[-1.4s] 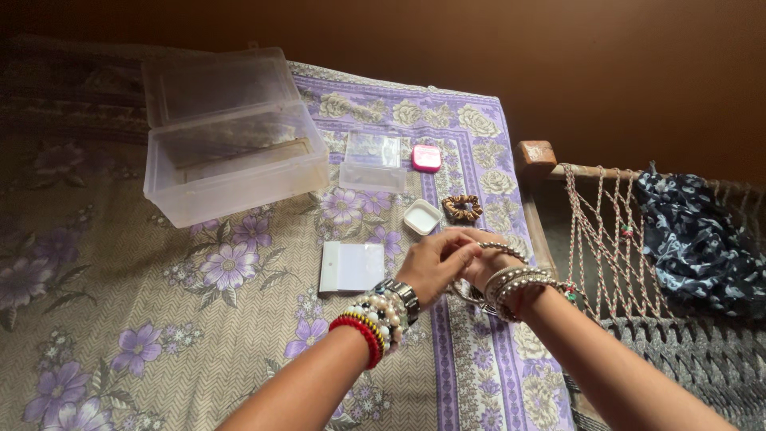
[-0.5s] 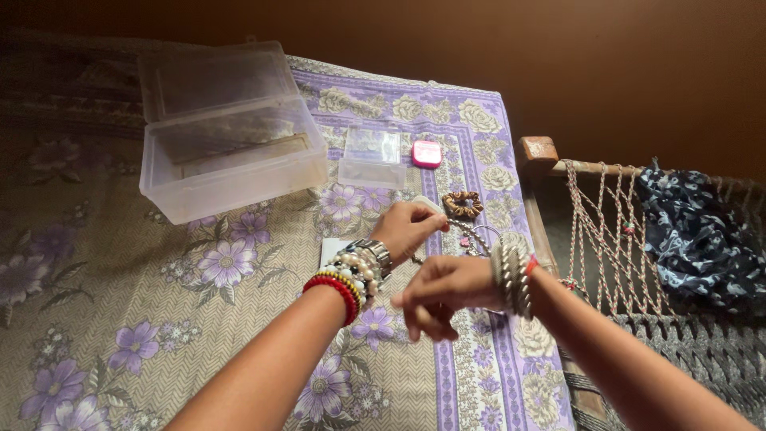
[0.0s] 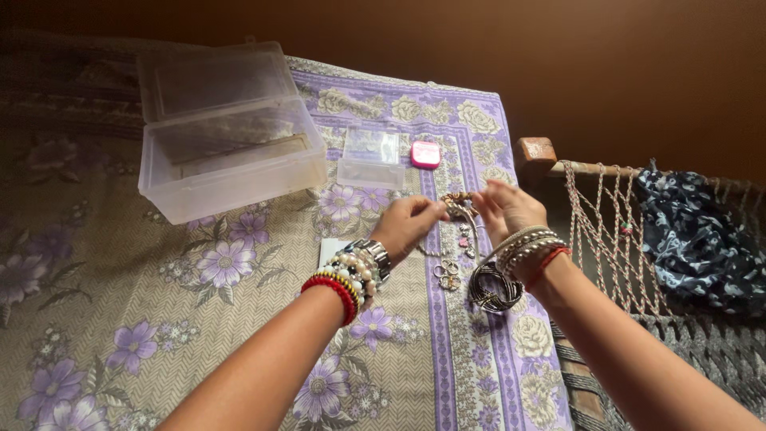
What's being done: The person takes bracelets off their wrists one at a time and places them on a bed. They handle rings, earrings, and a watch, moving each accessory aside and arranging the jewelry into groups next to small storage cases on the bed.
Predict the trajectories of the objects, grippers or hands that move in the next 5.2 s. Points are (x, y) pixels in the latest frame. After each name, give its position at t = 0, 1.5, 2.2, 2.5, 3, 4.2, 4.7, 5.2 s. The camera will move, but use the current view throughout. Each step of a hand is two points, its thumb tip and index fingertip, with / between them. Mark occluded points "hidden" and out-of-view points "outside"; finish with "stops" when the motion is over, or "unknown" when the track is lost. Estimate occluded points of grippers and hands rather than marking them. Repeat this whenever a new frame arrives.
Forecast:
silver beaded spiral bracelet: (493, 243) (421, 220) (436, 234) (418, 219) (421, 222) (453, 238) (455, 244) (486, 243)
left hand: (442, 206)/(442, 222) (388, 189)/(391, 202) (397, 183)/(400, 198) (386, 194)/(386, 207) (395, 201)/(399, 216) (454, 257)/(451, 256) (462, 248)/(458, 245) (490, 233)/(493, 242)
right hand: (490, 185)/(490, 182) (443, 229)/(449, 274) (444, 297)/(451, 308) (448, 205)/(469, 247) (485, 209)/(481, 217) (460, 244)/(446, 224) (477, 259)/(458, 219) (495, 237)/(486, 221)

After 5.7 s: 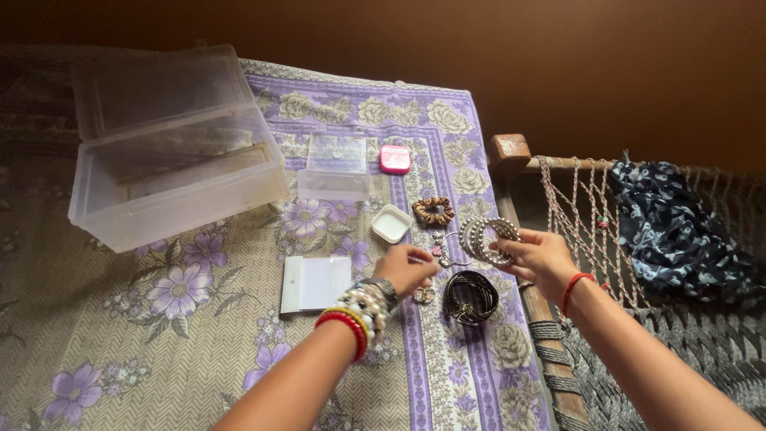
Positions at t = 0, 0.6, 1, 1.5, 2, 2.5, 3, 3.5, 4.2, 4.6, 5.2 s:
silver beaded spiral bracelet: (488, 241) (491, 247) (488, 254) (450, 252) (457, 244) (454, 241) (414, 269) (408, 270) (408, 268) (402, 287) (402, 287)
bunch of small metal rings: (423, 295) (423, 295) (423, 295) (423, 295) (426, 285) (397, 284) (372, 284) (368, 287) (377, 283) (379, 283) hidden
left hand: (441, 267)/(431, 263) (464, 298)/(441, 288) (447, 280)/(434, 287) (418, 237)/(415, 243) (434, 302)/(425, 267) (403, 280)/(404, 269) (372, 295)/(369, 263) (369, 297)/(356, 269) (369, 280)/(360, 268) (353, 295)/(351, 290) (356, 235)/(365, 245)
right hand: (501, 243)/(497, 239) (502, 250)/(499, 248) (499, 260)/(496, 256) (463, 248)/(457, 246) (472, 244)/(468, 244) (470, 243)/(474, 236) (430, 257)/(433, 239) (429, 260)/(434, 250) (434, 254)/(437, 247) (399, 260)/(397, 250) (359, 306)/(350, 267)

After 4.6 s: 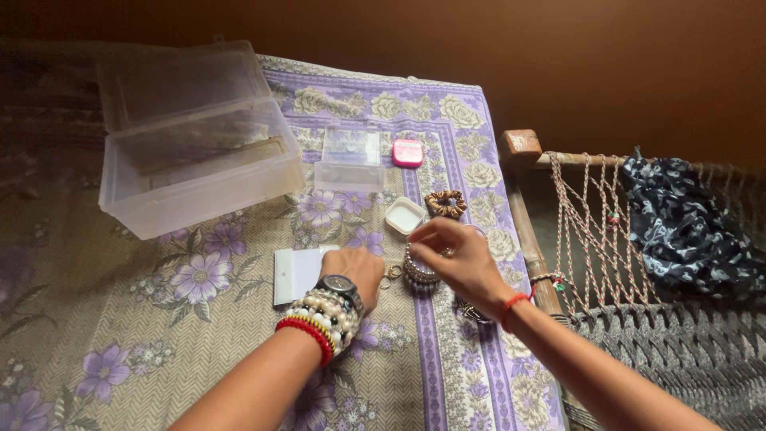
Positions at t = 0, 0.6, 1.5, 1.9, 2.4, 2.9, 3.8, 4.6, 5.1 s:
metal wristwatch: hidden hidden (379, 266) (379, 261) (382, 243) (368, 235) (374, 248) (427, 249) (412, 242)
left hand: (366, 285)/(363, 280) (369, 227)/(378, 237) (395, 219)/(405, 230) (390, 222)/(401, 234) (378, 212)/(390, 222) (369, 211)/(382, 219) (385, 234)/(400, 238) (420, 237)/(429, 232) (398, 208)/(411, 225)
right hand: (412, 251)/(410, 241) (376, 291)/(367, 254) (389, 291)/(386, 256) (388, 289)/(378, 244) (393, 282)/(403, 234) (391, 268)/(387, 248) (388, 262)/(391, 247) (436, 242)/(432, 231) (412, 275)/(409, 249)

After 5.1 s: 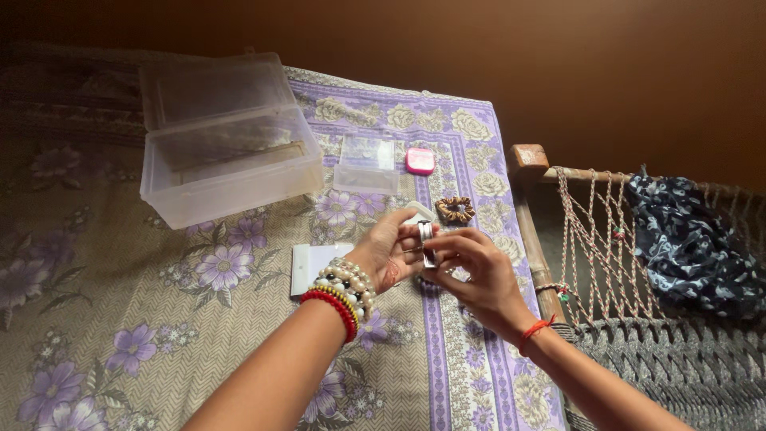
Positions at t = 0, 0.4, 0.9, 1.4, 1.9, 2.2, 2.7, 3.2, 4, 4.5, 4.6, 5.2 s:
metal wristwatch: (426, 243) (416, 243) (436, 245) (441, 251) (437, 254) (434, 257) (448, 305) (425, 295) (420, 320) stops
left hand: (414, 210)/(426, 227) (416, 236)/(421, 238) (434, 217)/(429, 230) (446, 235)/(447, 240) (439, 235)/(443, 237) (445, 239)/(442, 241) (443, 314)/(444, 307) (390, 319)/(418, 309) (397, 303)/(417, 292) (390, 302)/(394, 297) (392, 302)/(393, 297) (399, 305)/(408, 305)
right hand: (426, 273)/(424, 248) (432, 270)/(424, 254) (442, 248)/(443, 237) (456, 239)/(451, 228) (445, 241)/(431, 237) (448, 243)/(436, 233) (438, 280)/(428, 287) (430, 312)/(436, 295) (431, 333)/(434, 332) (440, 309)/(442, 307) (441, 306)/(443, 304) (403, 308)/(402, 281)

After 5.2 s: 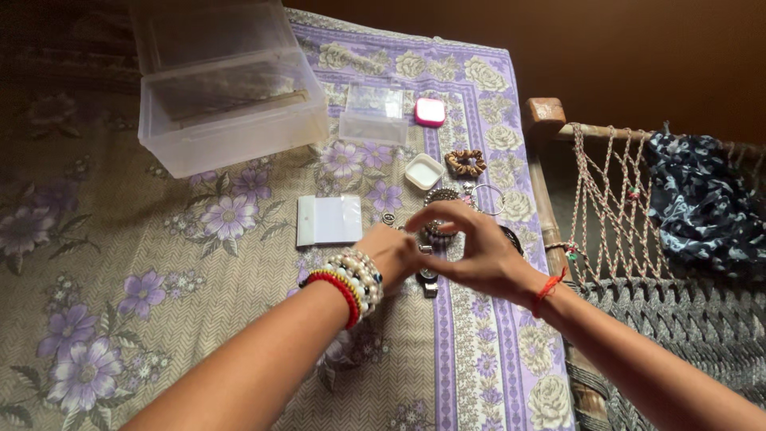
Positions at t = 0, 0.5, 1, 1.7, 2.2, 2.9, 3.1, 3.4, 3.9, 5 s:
pearl bracelet with blue bead: hidden (371, 238) (377, 237) (385, 215) (416, 208) (414, 204) (415, 224) (400, 238) (377, 272) hidden
white card in plastic packet: (329, 220) (329, 220) (329, 220) (329, 220) (329, 220) (329, 220) (329, 220) (329, 220) (329, 220) (309, 218)
left hand: (403, 263)/(412, 264) (421, 249)/(408, 244) (400, 241)/(384, 237) (401, 228)/(394, 224) (434, 240)/(428, 242) (412, 223)/(422, 216) (389, 229)/(403, 226) (376, 262)/(381, 239) (374, 222)/(371, 221) (365, 196)/(368, 211)
right hand: (408, 261)/(408, 235) (395, 263)/(388, 254) (397, 254)/(391, 247) (406, 221)/(412, 216) (437, 217)/(435, 212) (429, 217)/(433, 211) (415, 226)/(417, 222) (402, 244)/(404, 239) (400, 269)/(397, 257) (366, 255)/(359, 262)

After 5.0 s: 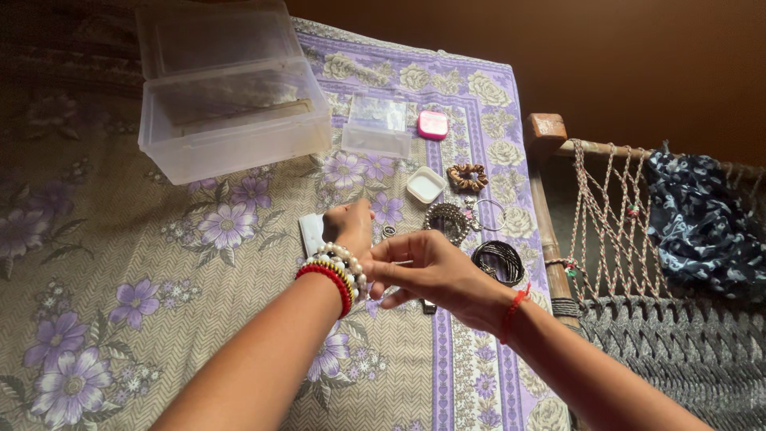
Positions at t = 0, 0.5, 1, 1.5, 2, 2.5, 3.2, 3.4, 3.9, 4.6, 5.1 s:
pink and clear bead bracelet: hidden (361, 249) (395, 216) (435, 219) (432, 227) (405, 242) (380, 288) (379, 295) stops
cream pearl bracelet: hidden hidden hidden hidden hidden hidden hidden hidden (341, 247) (431, 221) (413, 224)
white card in plastic packet: (314, 233) (325, 235) (331, 234) stops
left hand: (368, 206)/(371, 221) (382, 212)/(388, 222) (423, 239)/(427, 231) (448, 240)/(448, 250) (434, 229)/(430, 233) (401, 239)/(400, 232) (378, 257)/(376, 256) (386, 251)/(373, 246) (396, 242)/(374, 244) (428, 242)/(424, 259) (409, 225)/(406, 219)
right hand: (370, 269)/(362, 276) (370, 267)/(383, 259) (417, 229)/(419, 221) (437, 241)/(439, 235) (431, 236)/(432, 238) (418, 247)/(412, 241) (399, 273)/(405, 270) (387, 251)/(388, 254) (359, 259)/(360, 252) (429, 231)/(439, 230) (440, 214)/(433, 215)

